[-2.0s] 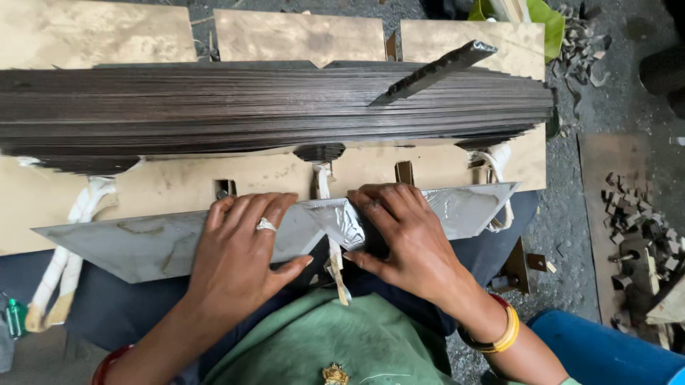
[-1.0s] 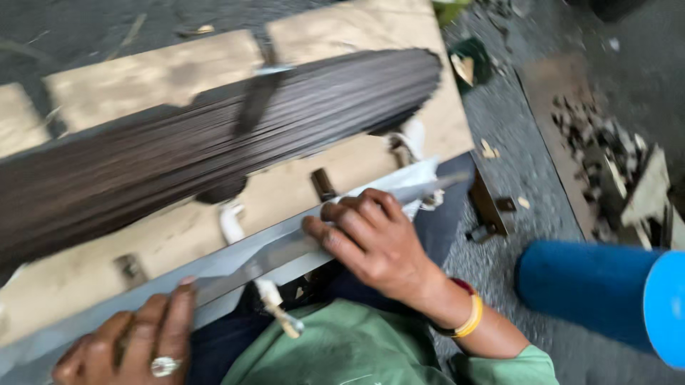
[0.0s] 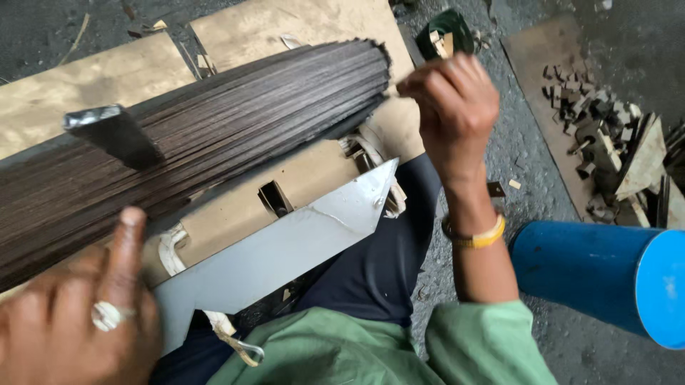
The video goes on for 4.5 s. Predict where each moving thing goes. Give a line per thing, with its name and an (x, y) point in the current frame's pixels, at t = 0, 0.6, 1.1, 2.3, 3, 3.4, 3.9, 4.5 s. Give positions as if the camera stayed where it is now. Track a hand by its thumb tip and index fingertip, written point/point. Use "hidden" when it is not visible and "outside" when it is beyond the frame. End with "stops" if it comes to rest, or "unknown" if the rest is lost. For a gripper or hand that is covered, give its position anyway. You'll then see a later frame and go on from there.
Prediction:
notched grey steel sheet: (166, 219) (165, 206) (144, 211) (150, 201) (187, 214) (203, 234) (161, 192) hidden
notched grey steel sheet: (193, 291) (193, 291) (193, 291) (193, 291) (193, 291) (193, 291) (193, 291) (192, 273)
left hand: (118, 282)/(125, 230) (142, 253)/(152, 207) (112, 226)/(113, 215) outside (9, 314)/(12, 328) (36, 328)/(29, 332) (80, 295)/(8, 281) (204, 307)/(150, 260)
right hand: (407, 80)/(410, 83) (408, 79)/(413, 83) (406, 89)/(417, 99) (327, 141)/(273, 132) (313, 143)/(263, 174) (310, 186)/(260, 192) (275, 148)/(205, 149) (256, 288)/(229, 218)

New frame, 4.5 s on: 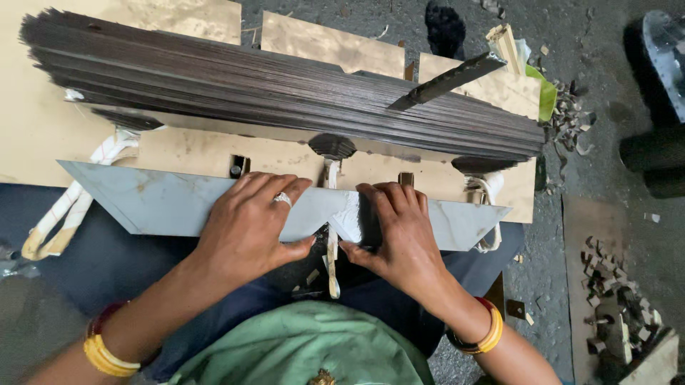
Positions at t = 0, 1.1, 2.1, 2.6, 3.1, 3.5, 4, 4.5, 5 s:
notched grey steel sheet: (326, 207) (327, 203) (310, 207) (317, 159) (322, 162) (320, 168) (342, 162) (316, 162) (287, 154)
left hand: (308, 240)/(303, 181) (308, 250)/(298, 180) (35, 177)/(18, 170) (27, 87)/(3, 81) (92, 112)/(76, 101) (91, 106)/(83, 104) outside (94, 103)/(80, 101) (57, 89)/outside
right hand: (347, 251)/(366, 188) (351, 249)/(362, 190) (384, 228)/(385, 218) (412, 209)/(420, 185) (416, 209)/(423, 186) (420, 217)/(418, 194) (408, 212)/(413, 188) (388, 219)/(400, 194) (383, 215)/(391, 192)

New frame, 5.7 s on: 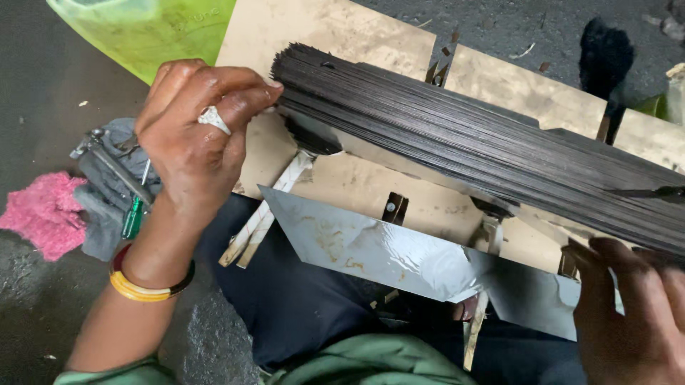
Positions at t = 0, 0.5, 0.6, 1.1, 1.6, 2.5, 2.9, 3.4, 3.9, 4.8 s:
dark knife with taped handle: (655, 194) (655, 194) (655, 194) (655, 194) outside (622, 319) (646, 310) outside outside outside
notched grey steel sheet: (495, 201) (505, 209) (502, 208) (531, 213) (526, 216) (531, 216) (523, 217) (525, 203) hidden hidden
left hand: (260, 94)/(268, 95) (262, 160)/(265, 148) (264, 165)/(268, 148) (505, 207)/(508, 201) (496, 208)/(478, 218) (510, 207)/(495, 212) (500, 207)/(474, 216) (501, 201)/(503, 196) (430, 191)/(500, 150) (466, 273)/(558, 221)
right hand: (589, 279)/(601, 266) (592, 233)/(618, 239) (580, 228)/(610, 238) (577, 225)/(611, 238) outside (641, 321)/(599, 310) (670, 329)/(613, 305) (658, 179)/(679, 165) (587, 239)/(587, 199) (554, 302)/(569, 253)

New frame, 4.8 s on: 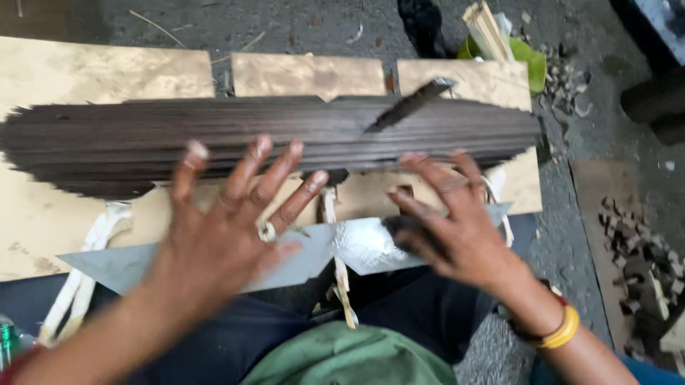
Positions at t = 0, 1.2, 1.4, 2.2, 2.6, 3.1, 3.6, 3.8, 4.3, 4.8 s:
notched grey steel sheet: (335, 242) (336, 199) (356, 189) (354, 176) (329, 177) (329, 182) (328, 164) (327, 166) (328, 176) (338, 201)
left hand: (306, 244)/(329, 173) (257, 228)/(262, 206) (274, 213)/(282, 189) (304, 191)/(303, 187) (318, 176)/(313, 182) (324, 177)/(318, 188) (276, 179)/(284, 162) (212, 171)/(221, 172) (211, 187)/(206, 200) (205, 254)/(208, 242)
right hand: (402, 235)/(383, 192) (540, 160)/(542, 154) (540, 158)/(543, 155) (537, 160)/(550, 169) (539, 159)/(546, 161) (543, 162)/(549, 161) (504, 163)/(523, 140) (447, 176)/(424, 140) (437, 165)/(391, 174) (429, 198)/(395, 188)

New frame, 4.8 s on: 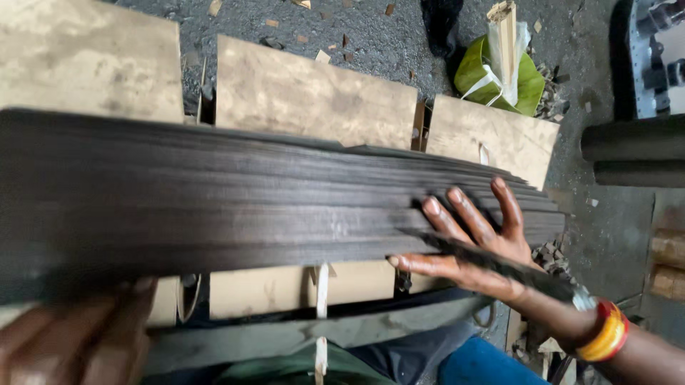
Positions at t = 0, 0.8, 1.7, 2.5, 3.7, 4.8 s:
notched grey steel sheet: (321, 329) (321, 329) (293, 275) (265, 294) (264, 272) (321, 245)
left hand: (133, 303)/(139, 289) (254, 353)/(242, 279) outside outside outside outside
right hand: (419, 255)/(391, 251) (379, 306)/(399, 259) (384, 254)/(399, 236) (387, 249)/(408, 239) (376, 282)/(395, 290) (385, 242)/(404, 253)

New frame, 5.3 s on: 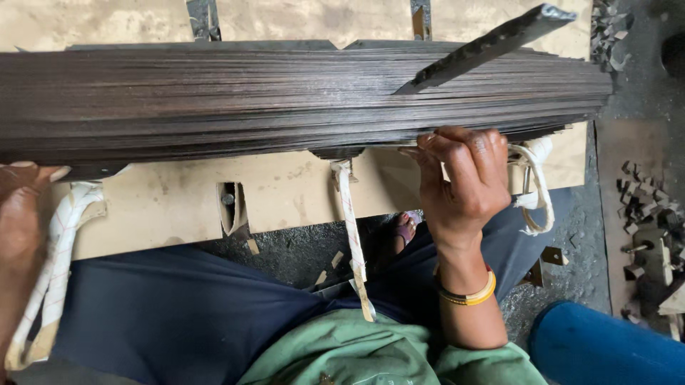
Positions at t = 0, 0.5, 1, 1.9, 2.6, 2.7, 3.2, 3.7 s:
dark knife with taped handle: (484, 49) (484, 49) (484, 49) (461, 175) (443, 210) (446, 212) (495, 30) (528, 28)
left hand: (62, 201)/(57, 198) (303, 171)/(298, 143) (317, 135)/(322, 140) (318, 133)/(323, 136) (314, 144)/(326, 148) (316, 144)/(331, 143) (217, 149)/(203, 149) (115, 176)/(136, 186)
right hand: (422, 139)/(430, 141) (418, 138)/(426, 141) (412, 133)/(426, 141) (472, 170)/(483, 167) (453, 189)/(446, 197) (516, 226)/(490, 206) (490, 45)/(498, 26) (443, 138)/(446, 143)

